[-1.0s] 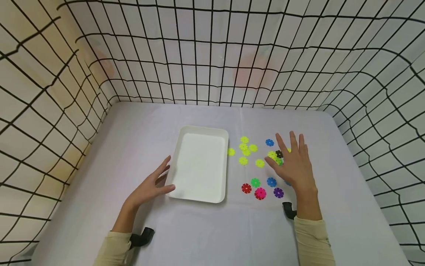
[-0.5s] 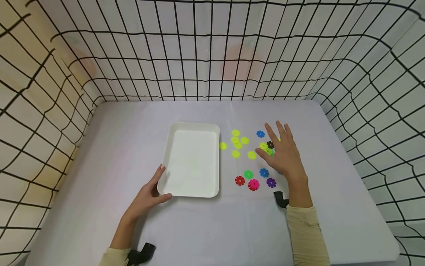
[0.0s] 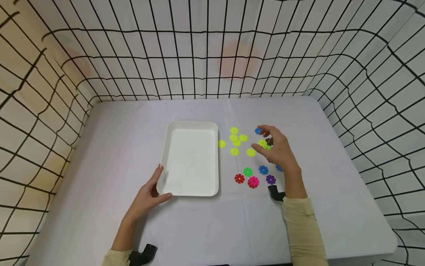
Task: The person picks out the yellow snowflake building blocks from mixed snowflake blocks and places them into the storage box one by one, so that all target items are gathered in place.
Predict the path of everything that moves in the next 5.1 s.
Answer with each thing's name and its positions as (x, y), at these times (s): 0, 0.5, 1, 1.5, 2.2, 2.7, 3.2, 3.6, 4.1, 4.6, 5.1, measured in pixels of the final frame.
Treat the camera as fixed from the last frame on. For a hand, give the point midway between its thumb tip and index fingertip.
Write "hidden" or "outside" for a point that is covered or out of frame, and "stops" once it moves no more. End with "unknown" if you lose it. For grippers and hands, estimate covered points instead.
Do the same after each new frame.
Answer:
yellow snowflake block: (250, 152) (250, 152) (250, 152) (250, 154) (251, 153) (251, 154) (249, 153) (231, 143) (197, 130) (175, 131) (171, 134)
right hand: (258, 137) (254, 146) (254, 152) (253, 155) (253, 155) (253, 155) (251, 154) (231, 144) (201, 132) (179, 132) (175, 135)

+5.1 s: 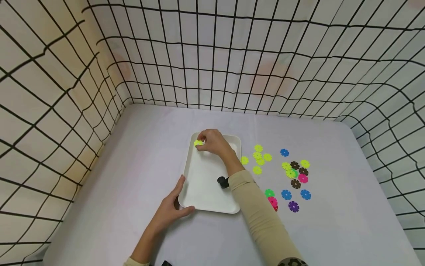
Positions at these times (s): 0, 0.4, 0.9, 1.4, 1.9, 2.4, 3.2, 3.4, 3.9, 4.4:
right hand: (201, 144) (202, 146) (202, 147) (201, 147) (202, 147) (201, 147) (201, 145) (202, 143) (212, 139) (236, 137)

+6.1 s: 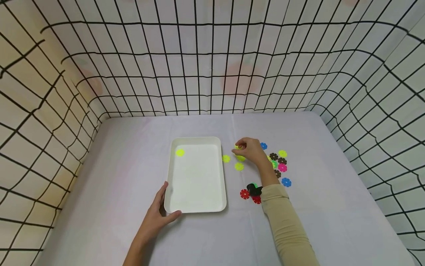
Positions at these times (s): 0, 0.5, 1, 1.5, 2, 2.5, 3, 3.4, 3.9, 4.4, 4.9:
yellow snowflake block: (238, 153) (238, 151) (238, 151) (238, 152) (239, 152) (239, 151) (238, 152) (237, 151) (234, 150) (229, 149) (225, 148)
right hand: (238, 149) (239, 152) (240, 153) (241, 153) (242, 153) (242, 153) (241, 153) (240, 153) (236, 151) (231, 150) (227, 148)

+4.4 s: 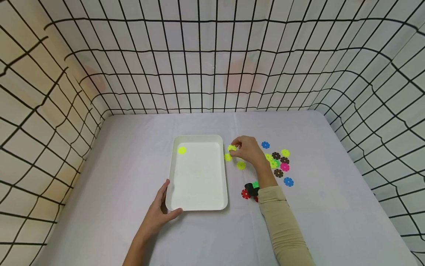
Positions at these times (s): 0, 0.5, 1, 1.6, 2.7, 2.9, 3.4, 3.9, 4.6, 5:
yellow snowflake block: (232, 148) (227, 147) (215, 146) (200, 146) (180, 155) (178, 155) (178, 156) stops
right hand: (233, 149) (229, 147) (217, 147) (203, 147) (183, 154) (182, 155) (182, 156) stops

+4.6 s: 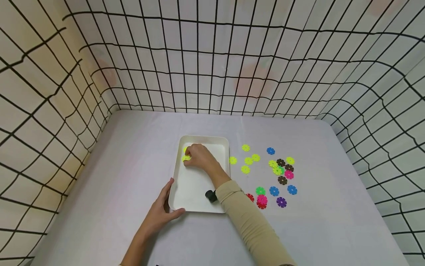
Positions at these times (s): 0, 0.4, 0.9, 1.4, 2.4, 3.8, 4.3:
right hand: (190, 158) (189, 158) (188, 157) (186, 156) (194, 151) (223, 150) (235, 151)

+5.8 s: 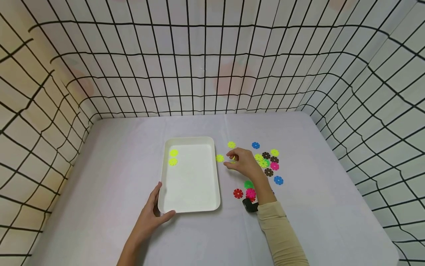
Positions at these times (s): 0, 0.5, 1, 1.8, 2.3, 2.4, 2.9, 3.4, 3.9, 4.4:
yellow snowflake block: (232, 166) (232, 166) (233, 165) (234, 164) (233, 163) (233, 163) (233, 162) (228, 160) (220, 157) (210, 155)
right hand: (229, 161) (233, 163) (235, 165) (236, 165) (236, 164) (236, 164) (235, 164) (230, 161) (223, 159) (214, 156)

